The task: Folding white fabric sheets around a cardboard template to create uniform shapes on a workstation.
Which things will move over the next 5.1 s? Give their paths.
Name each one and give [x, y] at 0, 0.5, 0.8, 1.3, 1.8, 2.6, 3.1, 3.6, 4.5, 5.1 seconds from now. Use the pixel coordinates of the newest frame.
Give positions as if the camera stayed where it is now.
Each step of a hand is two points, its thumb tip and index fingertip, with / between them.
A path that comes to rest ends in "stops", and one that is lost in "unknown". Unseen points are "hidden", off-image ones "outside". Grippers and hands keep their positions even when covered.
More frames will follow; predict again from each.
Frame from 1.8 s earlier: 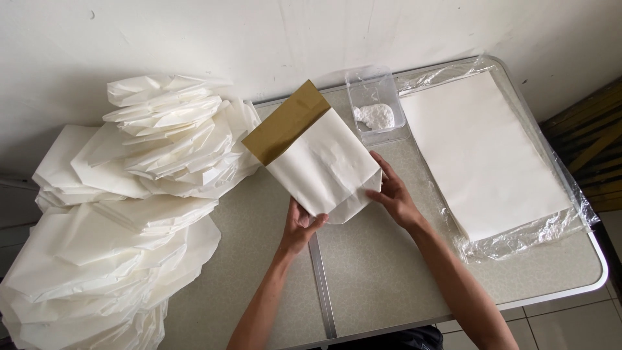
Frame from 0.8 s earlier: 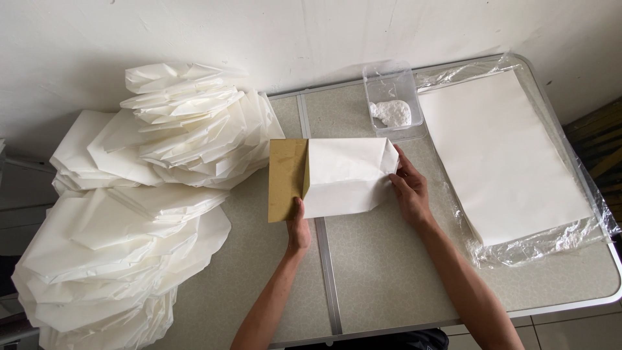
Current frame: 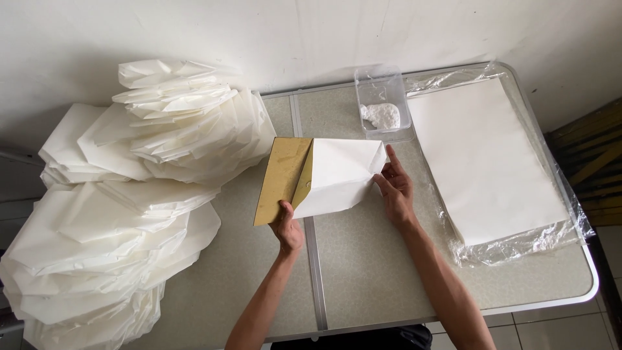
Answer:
yellow cardboard template: [286, 180] [232, 171] [311, 209] [338, 210] [334, 211] [331, 214] [335, 208] [333, 205] [319, 182] [331, 190]
folded white paper bag: [342, 175] [355, 156] [375, 134] [352, 116] [194, 21] [178, 61] stops
white paper sheet: [486, 159] [486, 159] [486, 159] [486, 159] [486, 159] [486, 159] [486, 159] [487, 167] [390, 191] [345, 212]
left hand: [288, 206]/[274, 197] [188, 198]/[183, 190] [278, 192]/[275, 182] [292, 173]/[319, 174] [291, 178]/[314, 172] [293, 172]/[314, 171] [294, 173]/[313, 173] [306, 182]/[310, 177] [283, 163]/[287, 161] [298, 176]/[277, 155]
right hand: [376, 177]/[390, 147] [396, 167]/[400, 149] [408, 165]/[411, 149] [408, 142]/[404, 130] [249, 33]/[231, 6] [243, 109]/[222, 99] [420, 162]/[437, 140] [445, 164]/[442, 163] [372, 190]/[369, 185] [358, 191]/[364, 170]

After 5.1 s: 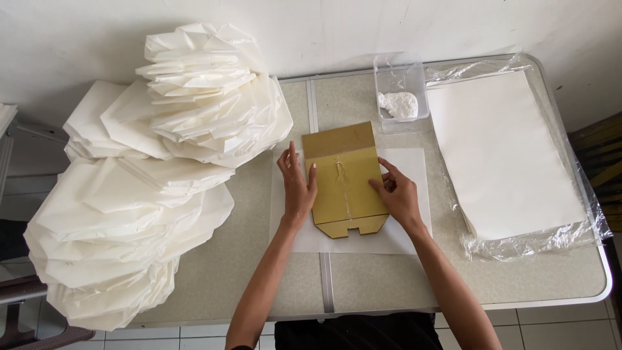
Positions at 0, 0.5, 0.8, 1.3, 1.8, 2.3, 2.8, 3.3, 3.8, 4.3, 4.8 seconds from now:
white paper sheet: [358, 204] [358, 204] [358, 204] [358, 204] [358, 204] [358, 204] [391, 196] [393, 193] [391, 198] [389, 212] [390, 210]
left hand: [314, 165]/[293, 143] [317, 177]/[303, 166] [320, 178]/[307, 162] [328, 184]/[307, 169] [328, 183]/[308, 167] [328, 181]/[306, 164] [328, 180]/[305, 172] [324, 176]/[305, 179] [322, 175]/[306, 181] [323, 177]/[306, 180] [327, 180]/[306, 178]
right hand: [372, 183]/[379, 162] [382, 176]/[384, 162] [380, 178]/[382, 167] [381, 179]/[383, 165] [379, 180]/[382, 167] [387, 178]/[393, 160] [407, 177]/[416, 158] [411, 177]/[418, 155] [402, 182]/[421, 135] [386, 186]/[382, 173] [390, 186]/[380, 172]

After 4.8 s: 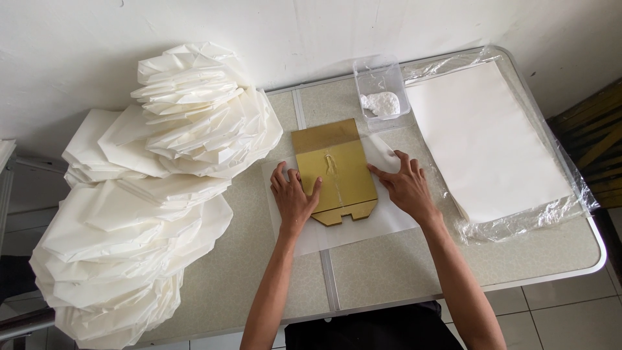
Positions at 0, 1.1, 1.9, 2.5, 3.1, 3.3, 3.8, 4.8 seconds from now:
yellow cardboard template: [334, 172] [334, 172] [334, 172] [334, 172] [334, 172] [334, 172] [334, 172] [330, 160]
white paper sheet: [383, 202] [347, 199] [352, 204] [356, 211] [358, 222] [356, 221] [356, 216] [358, 196]
left hand: [320, 180]/[300, 180] [319, 177]/[299, 182] [322, 180]/[303, 181] [321, 182]/[302, 181] [363, 158]/[368, 142] [364, 160]/[372, 144] [361, 156]/[362, 133] [347, 192]/[336, 163]
right hand: [381, 179]/[370, 167] [344, 183]/[341, 164] [344, 190]/[338, 166] [341, 194]/[335, 168] [342, 192]/[342, 168] [349, 194]/[352, 173] [353, 200]/[354, 173] [377, 195]/[373, 177]

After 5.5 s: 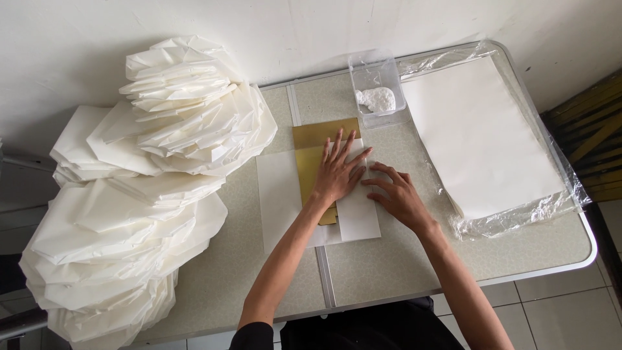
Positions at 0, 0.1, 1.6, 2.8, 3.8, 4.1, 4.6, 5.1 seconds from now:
left hand: [365, 168]/[372, 148] [365, 168]/[373, 148] [339, 189]/[332, 161] [361, 167]/[366, 142] [335, 193]/[329, 164] stops
right hand: [368, 195]/[363, 183] [368, 199]/[363, 179] [335, 203]/[334, 167] [347, 224]/[351, 183] [362, 224]/[359, 181] [374, 146]/[372, 124] [367, 123]/[374, 101] [371, 120]/[374, 95]

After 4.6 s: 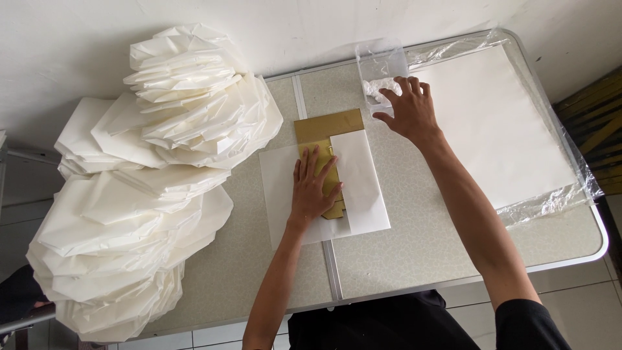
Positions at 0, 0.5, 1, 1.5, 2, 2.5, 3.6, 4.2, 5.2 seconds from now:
right hand: [375, 115]/[383, 92] [380, 111]/[383, 85] [347, 158]/[338, 145] [343, 152]/[333, 132] [343, 153]/[336, 139] [342, 154]/[337, 134] [349, 155]/[337, 144] [350, 157]/[338, 156] [352, 154]/[334, 138]

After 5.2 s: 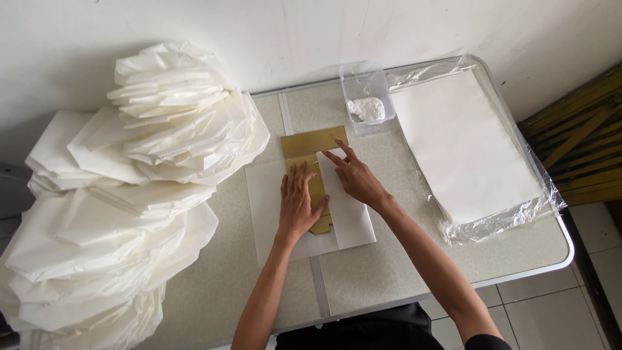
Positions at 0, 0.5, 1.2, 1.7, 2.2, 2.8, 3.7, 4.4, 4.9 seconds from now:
right hand: [339, 169]/[321, 154] [359, 137]/[350, 123] [336, 174]/[327, 164] [336, 175]/[325, 173] [338, 174]/[323, 169] [339, 174]/[320, 170] [378, 128]/[387, 117] [338, 176]/[328, 176] [339, 178]/[328, 182]

